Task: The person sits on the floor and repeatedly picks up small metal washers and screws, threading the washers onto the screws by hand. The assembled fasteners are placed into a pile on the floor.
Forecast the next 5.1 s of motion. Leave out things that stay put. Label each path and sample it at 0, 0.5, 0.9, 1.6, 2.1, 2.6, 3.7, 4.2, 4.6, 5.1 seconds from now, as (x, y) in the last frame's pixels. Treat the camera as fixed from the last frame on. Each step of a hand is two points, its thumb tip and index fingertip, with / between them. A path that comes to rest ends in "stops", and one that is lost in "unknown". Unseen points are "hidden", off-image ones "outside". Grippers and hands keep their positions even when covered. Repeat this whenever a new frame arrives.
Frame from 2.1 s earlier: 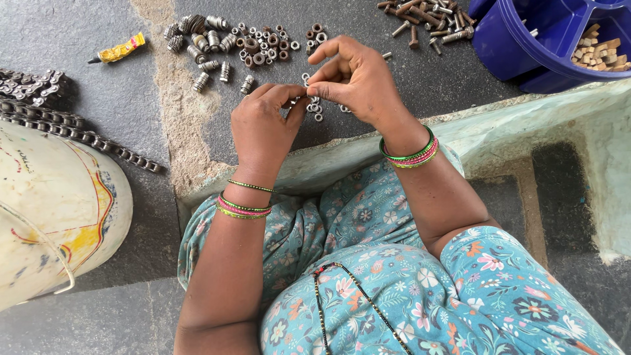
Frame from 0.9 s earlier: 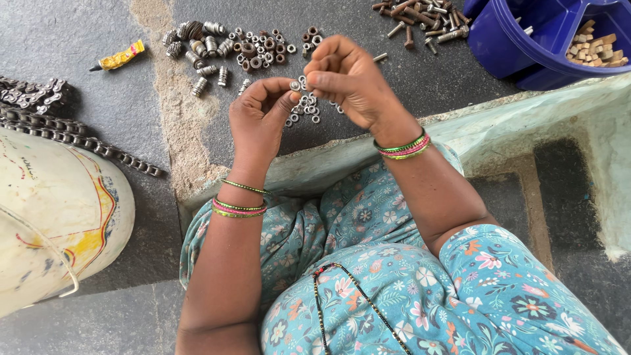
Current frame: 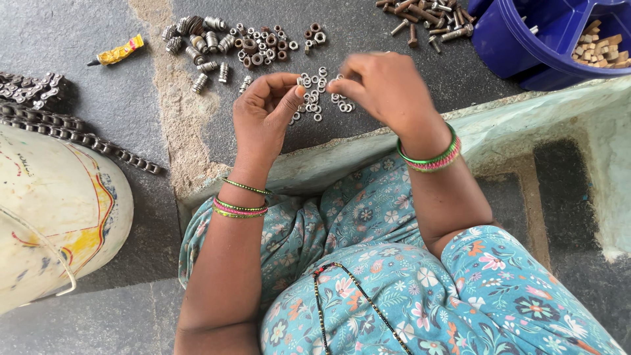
small silver washer: hidden hidden hidden (341, 118) (316, 82) (307, 91) hidden hidden hidden hidden
right hand: (325, 91)/(344, 80) (342, 110)/(350, 102) (347, 116)/(346, 103) (351, 123)/(342, 110) (321, 85)/(317, 74) (313, 93)/(309, 83) (323, 65)/(317, 66) (308, 110)/(307, 84) (318, 111)/(312, 85) (328, 84)/(320, 68)

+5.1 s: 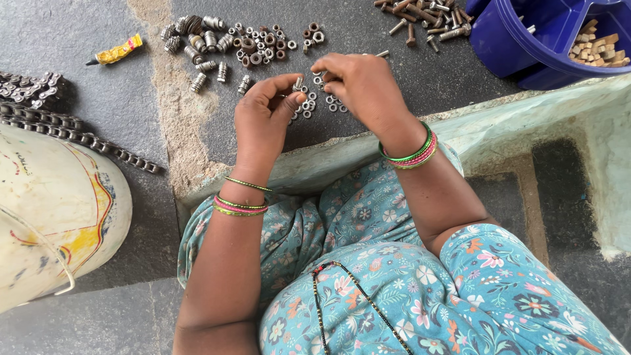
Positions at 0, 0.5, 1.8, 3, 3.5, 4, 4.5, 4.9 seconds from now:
small silver screw: (298, 85) (307, 91) (301, 94) (301, 92) (261, 70) (260, 66) (280, 78) (295, 86)
small metal nut: hidden hidden hidden hidden hidden hidden (319, 53) (297, 81)
small silver washer: hidden (313, 86) (307, 90) (301, 88) hidden hidden hidden hidden
left hand: (306, 96)/(299, 77) (310, 100)/(303, 83) (306, 101)/(300, 88) (305, 103)/(297, 72) (271, 81)/(257, 53) (273, 78)/(259, 53) (287, 90)/(281, 67) (290, 96)/(288, 77)
right hand: (327, 85)/(319, 70) (318, 81)/(317, 69) (309, 87)/(302, 61) (304, 89)/(298, 63) (330, 54)/(318, 26) (328, 53)/(314, 34) (318, 62)/(319, 52) (305, 88)/(298, 77)

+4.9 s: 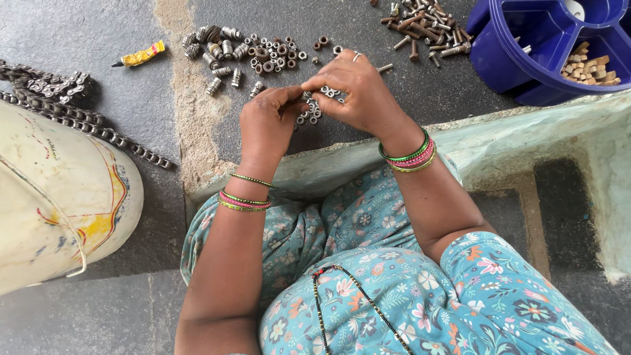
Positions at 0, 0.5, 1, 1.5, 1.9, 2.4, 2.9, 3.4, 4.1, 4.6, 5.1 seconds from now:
small silver screw: (307, 96) (309, 91) (311, 97) (286, 77) (298, 86) (318, 97) (222, 97) (228, 86) stops
small silver screw: (385, 68) (385, 68) (385, 68) (385, 68) (385, 68) (385, 68) (377, 75) (306, 96) (270, 80) (284, 87) (292, 91)
small metal nut: (309, 92) (314, 88) (314, 95) (287, 72) (300, 83) (318, 97) hidden hidden hidden hidden hidden
left hand: (301, 105)/(301, 88) (305, 99)/(302, 85) (310, 108)/(309, 92) (290, 87)/(280, 71) (297, 95)/(289, 79) (311, 104)/(308, 90) (234, 92)/(225, 88) (300, 109)/(303, 95) (273, 84)/(276, 79) (286, 92)/(286, 92) (294, 97)/(295, 95)
right hand: (316, 98)/(310, 88) (320, 89)/(313, 82) (313, 95)/(322, 89) (354, 73)/(316, 43) (314, 92)/(307, 66) (315, 84)/(326, 94) (378, 74)/(380, 68) (302, 105)/(315, 94) (303, 123)/(299, 110) (337, 136)/(326, 93) (304, 146)/(309, 103)

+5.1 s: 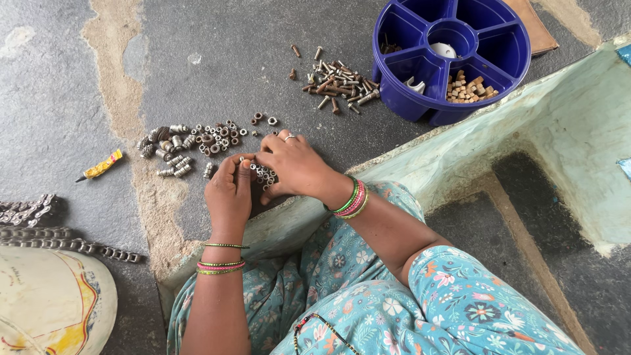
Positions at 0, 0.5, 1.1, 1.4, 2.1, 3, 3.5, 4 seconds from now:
right hand: (268, 200)/(263, 163) (278, 190)/(263, 159) (265, 165)/(270, 162) (268, 163)/(273, 160) (260, 161)/(253, 155) (258, 161)/(251, 157) (249, 159)/(243, 151) (255, 163)/(244, 161)

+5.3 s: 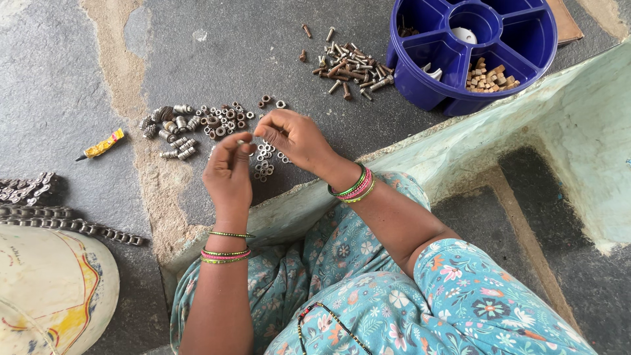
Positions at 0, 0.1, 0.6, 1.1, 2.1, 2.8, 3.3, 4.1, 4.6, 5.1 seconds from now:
small silver screw: (242, 143) (229, 141) (233, 141) (244, 142) (254, 148) (257, 148) (258, 145) (259, 145) (260, 146) (254, 141)
left hand: (248, 144)/(248, 135) (238, 140)/(236, 133) (241, 141)/(238, 132) (251, 143)/(246, 135) (259, 151)/(253, 144) (265, 150)/(257, 145) (263, 149)/(253, 138) (260, 150)/(252, 129) (256, 150)/(249, 126) (259, 149)/(252, 130)
right hand: (258, 134)/(261, 133) (252, 155)/(252, 140) (278, 179)/(263, 143) (275, 157)/(274, 152) (270, 142)/(265, 135) (270, 143)/(263, 137) (272, 132)/(269, 123) (271, 143)/(270, 134) (270, 146)/(275, 136) (265, 141)/(269, 131)

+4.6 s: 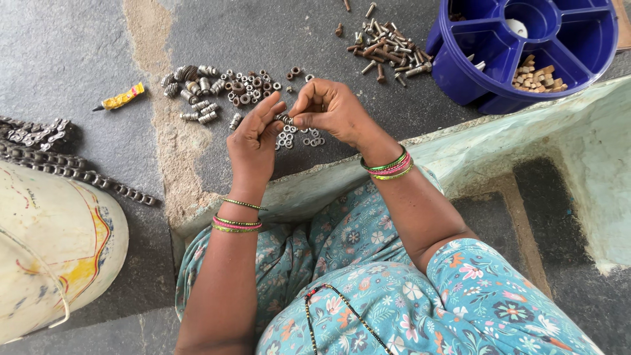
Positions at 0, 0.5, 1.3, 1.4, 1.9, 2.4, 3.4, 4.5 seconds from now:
small silver screw: (284, 119) (279, 113) (281, 117) (281, 112) (262, 111) (274, 112) (279, 113) (280, 109)
left hand: (279, 123)/(276, 96) (282, 123)/(277, 101) (287, 128)/(275, 93) (285, 118)/(280, 98) (267, 113)/(264, 101) (275, 118)/(270, 103) (279, 120)/(270, 106) (280, 118)/(270, 116)
right hand: (295, 120)/(302, 110) (291, 114)/(296, 104) (288, 117)/(286, 106) (288, 114)/(286, 106) (292, 137)/(285, 127) (298, 140)/(293, 112) (304, 111)/(299, 100) (293, 104)/(292, 87)

